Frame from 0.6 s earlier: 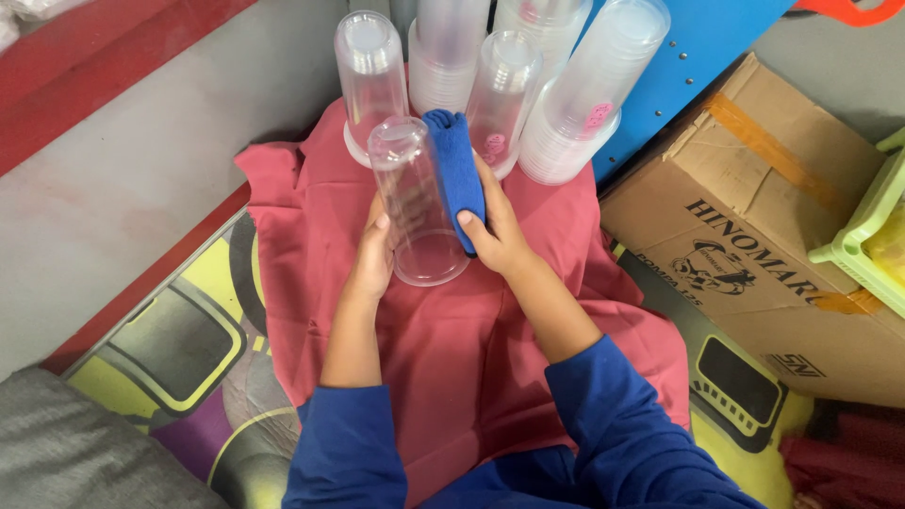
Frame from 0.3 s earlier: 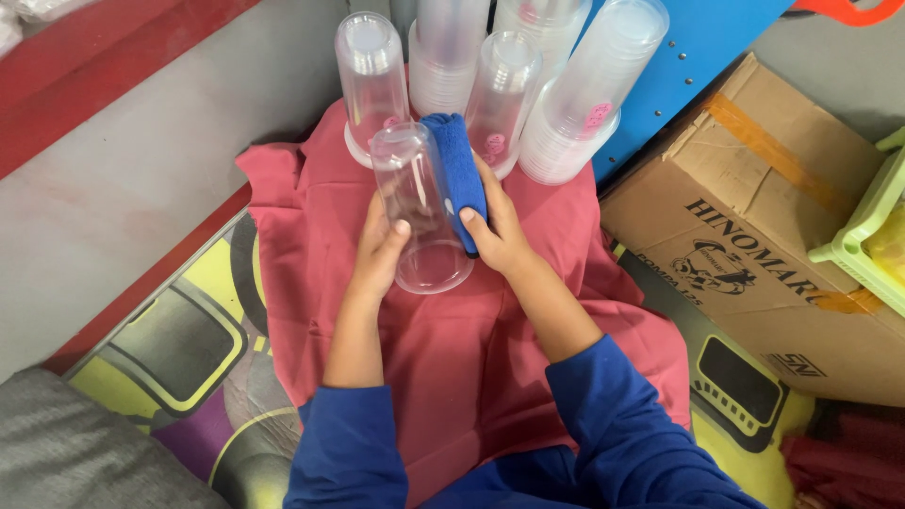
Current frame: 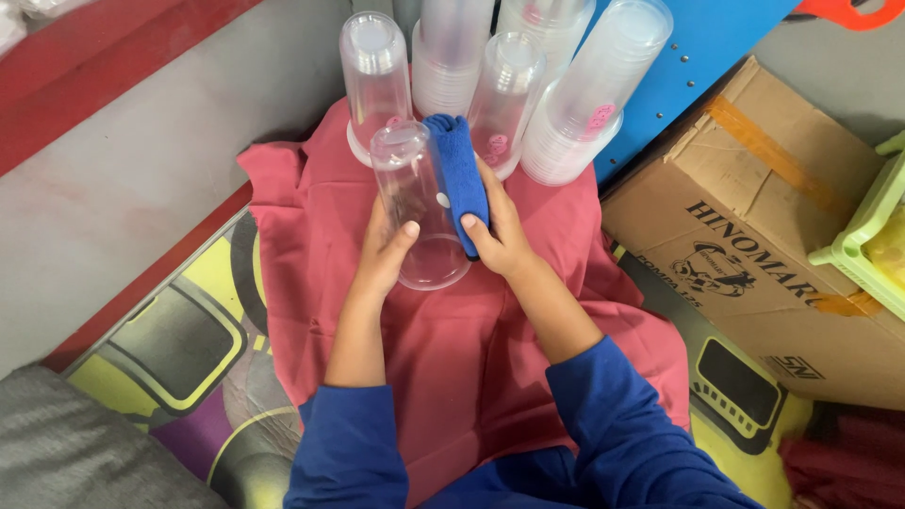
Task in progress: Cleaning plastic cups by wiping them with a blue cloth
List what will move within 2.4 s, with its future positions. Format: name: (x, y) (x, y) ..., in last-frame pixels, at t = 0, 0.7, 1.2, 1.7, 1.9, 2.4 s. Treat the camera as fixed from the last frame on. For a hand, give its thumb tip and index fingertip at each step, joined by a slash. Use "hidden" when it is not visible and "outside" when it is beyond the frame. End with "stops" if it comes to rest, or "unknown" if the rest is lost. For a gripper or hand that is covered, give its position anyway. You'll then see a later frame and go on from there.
left hand: (417, 221)/(395, 168) (422, 226)/(400, 169) (395, 217)/(401, 170) (416, 230)/(400, 177) (420, 229)/(396, 174) (384, 209)/(412, 181)

